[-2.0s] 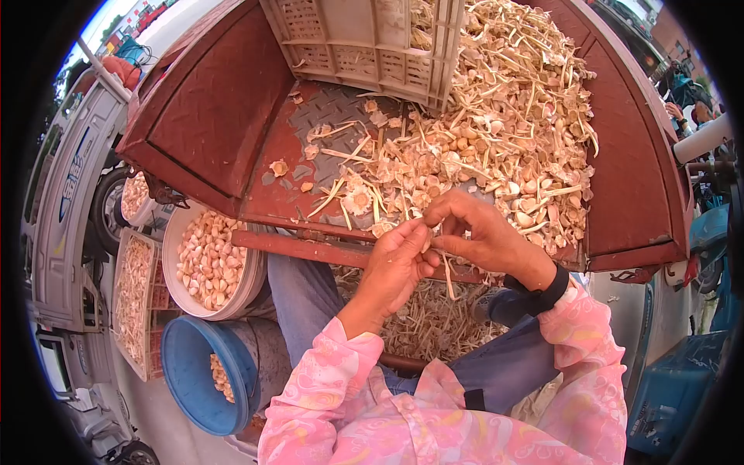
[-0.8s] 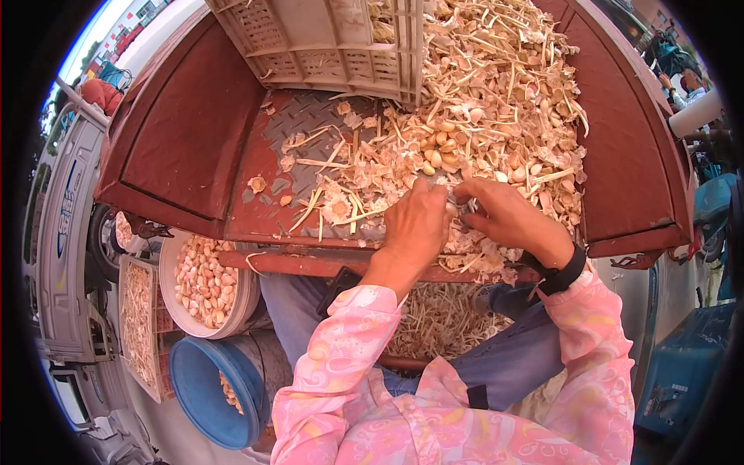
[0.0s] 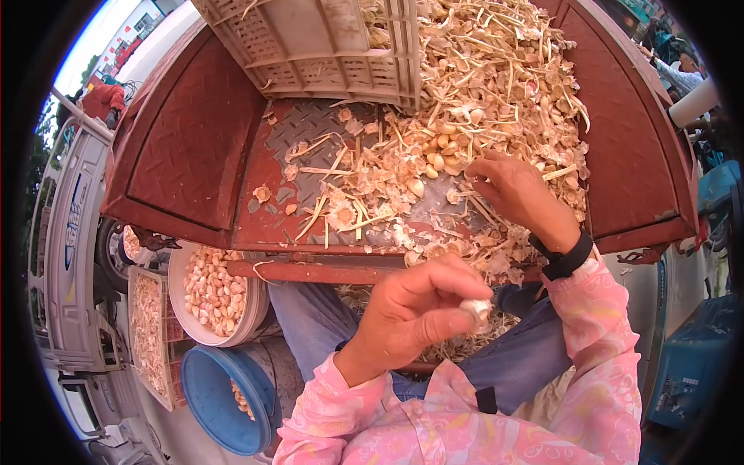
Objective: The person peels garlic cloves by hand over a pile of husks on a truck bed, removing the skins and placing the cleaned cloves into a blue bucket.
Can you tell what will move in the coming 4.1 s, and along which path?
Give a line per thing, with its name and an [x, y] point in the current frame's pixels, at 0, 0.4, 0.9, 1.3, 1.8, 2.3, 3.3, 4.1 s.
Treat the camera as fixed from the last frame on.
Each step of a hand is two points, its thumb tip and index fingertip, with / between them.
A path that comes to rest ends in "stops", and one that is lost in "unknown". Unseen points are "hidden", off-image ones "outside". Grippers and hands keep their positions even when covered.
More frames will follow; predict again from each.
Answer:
garlic clove: [475, 310] [478, 341] [480, 383] [434, 267] [439, 245] [427, 255] [401, 276] hidden
garlic clove: [415, 187] [415, 187] [415, 187] [415, 187] [415, 187] [415, 187] [415, 187] [436, 207]
left hand: [468, 322]/[482, 296] outside [464, 399]/[496, 362] [418, 237]/[429, 220] [427, 238]/[439, 227] outside [386, 237]/[393, 223] [194, 306]/[183, 300]
right hand: [477, 188]/[481, 183] [477, 192]/[480, 185] [479, 190]/[480, 182] [445, 257]/[443, 246] [458, 237]/[452, 228] [427, 201]/[421, 192] [416, 293]/[400, 268] [448, 205]/[443, 196]

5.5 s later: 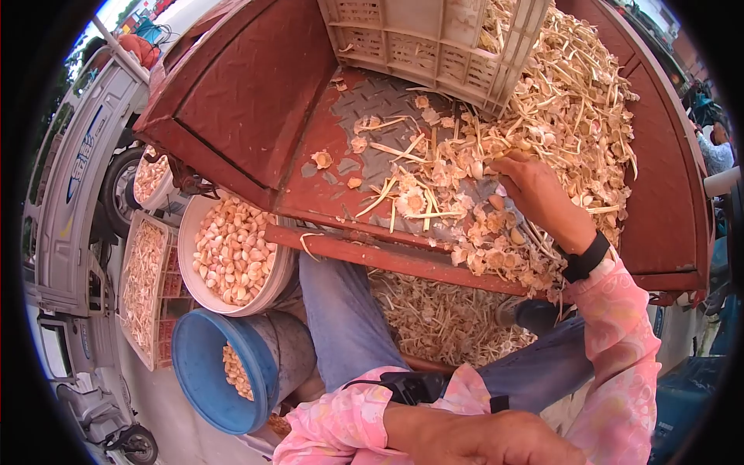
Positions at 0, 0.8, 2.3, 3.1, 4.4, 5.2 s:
garlic clove: hidden [567, 375] hidden [363, 255] hidden hidden
left hand: outside [342, 216]/[346, 195] outside [346, 265]/[354, 240] [496, 281]/[497, 244] [486, 214]/[486, 197]
right hand: [505, 177]/[499, 170] [574, 376]/[566, 369] [460, 216]/[461, 214] [493, 177]/[488, 165] [635, 414]/[632, 419] [500, 169]/[494, 161]

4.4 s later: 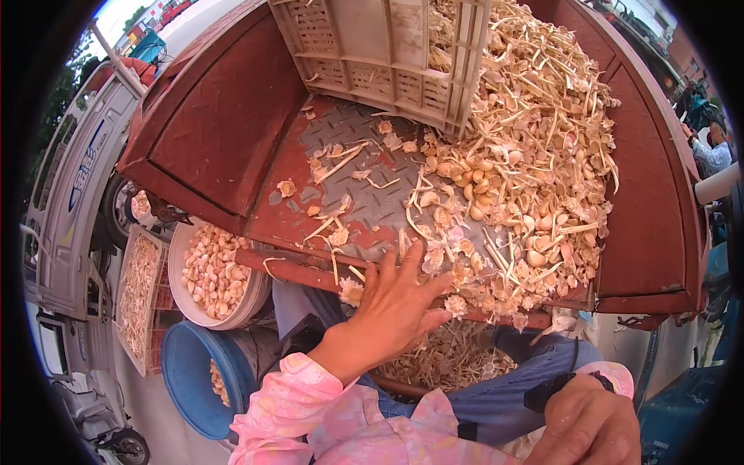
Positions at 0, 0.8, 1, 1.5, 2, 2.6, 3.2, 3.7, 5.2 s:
garlic clove: hidden [415, 233] [417, 337] [343, 321] [297, 308] hidden hidden hidden hidden
garlic clove: hidden hidden hidden hidden hidden hidden hidden [451, 265] [476, 292]
left hand: [443, 309]/[445, 271] [415, 244]/[421, 225] [411, 342]/[427, 304] outside [302, 320]/[304, 297] [302, 243]/[300, 221] [441, 245]/[444, 229] [454, 270]/[456, 255] [472, 288]/[478, 280]
right hand: outside [458, 193]/[452, 184] [454, 191]/[455, 184] [202, 267]/[210, 255] [366, 278]/[363, 266] [464, 226]/[462, 215] [501, 244]/[499, 233] [498, 264]/[496, 253] [486, 285]/[494, 276]

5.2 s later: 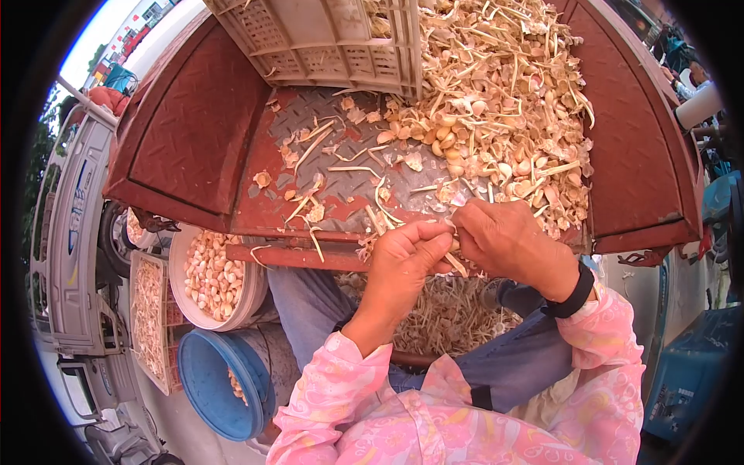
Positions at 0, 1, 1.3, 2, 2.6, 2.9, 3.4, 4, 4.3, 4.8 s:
garlic clove: hidden hidden [412, 175] [419, 229] [375, 241] hidden hidden hidden hidden hidden
garlic clove: hidden hidden hidden hidden hidden [406, 200] [416, 219] [339, 259] [214, 366] hidden
garlic clove: hidden hidden hidden hidden hidden hidden hidden hidden [418, 183] [402, 173]
left hand: [447, 240]/[453, 231] [392, 182]/[389, 179] [409, 183]/[414, 171] [416, 212]/[421, 218] [373, 208]/[385, 215] [404, 208]/[408, 194] [410, 221]/[413, 215] [326, 262]/[339, 252] [212, 365]/[208, 363] [262, 306]/[286, 286]
right hand: [462, 235]/[468, 224] [438, 138]/[435, 136] [416, 180]/[413, 168] [438, 221]/[439, 215] [424, 162]/[411, 150] [415, 198]/[412, 197] [432, 224]/[428, 213] [435, 177]/[434, 174] [426, 180]/[427, 171] [404, 183]/[406, 174]

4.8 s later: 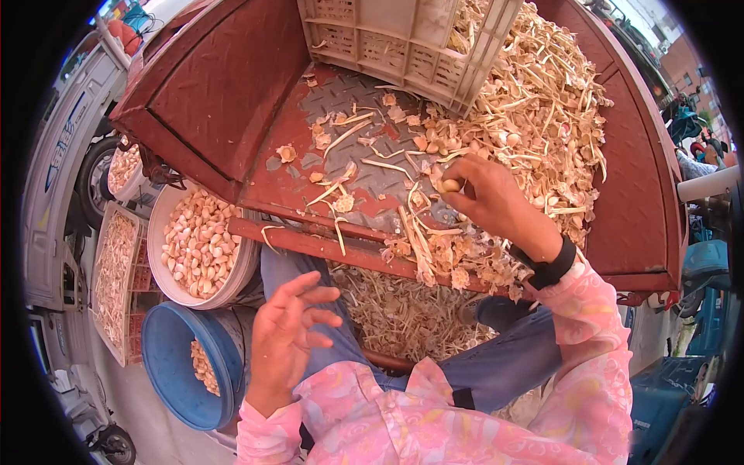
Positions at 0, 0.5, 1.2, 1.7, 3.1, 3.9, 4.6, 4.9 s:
garlic clove: [451, 185] [470, 204] [448, 236] [435, 248] hidden hidden hidden hidden
garlic clove: hidden hidden hidden hidden hidden hidden [457, 205] [424, 209]
garlic clove: hidden hidden hidden hidden hidden hidden [479, 192] [468, 205]
left hand: [292, 297]/[314, 277] [201, 402]/[216, 415] [243, 367]/[245, 338] [442, 253]/[442, 234] [402, 177]/[409, 138] [415, 179]/[419, 173] [439, 195]/[454, 201] [413, 199]/[429, 200]
right hand: [452, 195]/[454, 187] [469, 209]/[463, 197] [457, 231]/[458, 226] [453, 246]/[455, 237] [460, 185]/[441, 163] [453, 175]/[450, 173] [469, 194]/[455, 194] [474, 186]/[446, 193]

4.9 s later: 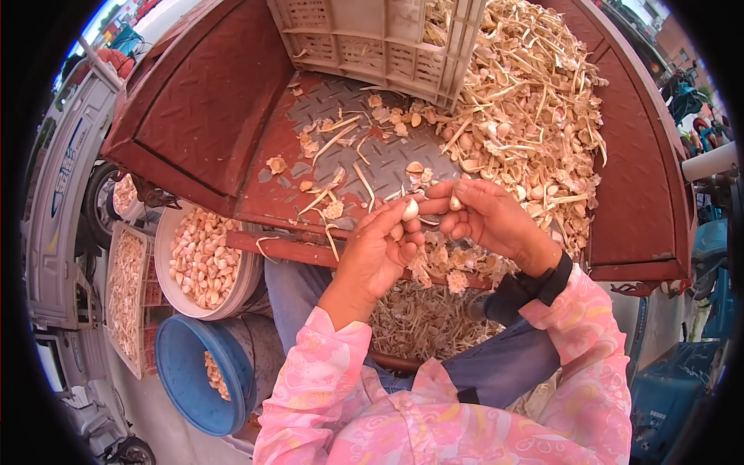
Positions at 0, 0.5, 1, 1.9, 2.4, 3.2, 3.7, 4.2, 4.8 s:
garlic clove: [410, 210] [179, 277] hidden hidden hidden hidden hidden hidden hidden
garlic clove: [456, 202] [432, 221] [434, 217] hidden hidden hidden hidden hidden hidden
garlic clove: [415, 167] [415, 167] [415, 167] [403, 194] [396, 211] [333, 251] hidden hidden hidden
left hand: [398, 201]/[416, 201] [181, 258]/[181, 250] [422, 227]/[427, 215] [392, 187]/[387, 172] [385, 187]/[410, 194] [315, 238]/[340, 225] [286, 228]/[286, 209] [447, 211]/[453, 200] [434, 208]/[432, 195]
right hand: [460, 182]/[432, 192] [433, 209]/[433, 210] [447, 197]/[440, 205] [449, 186]/[448, 177] [437, 196]/[435, 189] [457, 205]/[450, 193] [469, 191]/[472, 189] [483, 168]/[482, 162] [479, 165]/[473, 158]

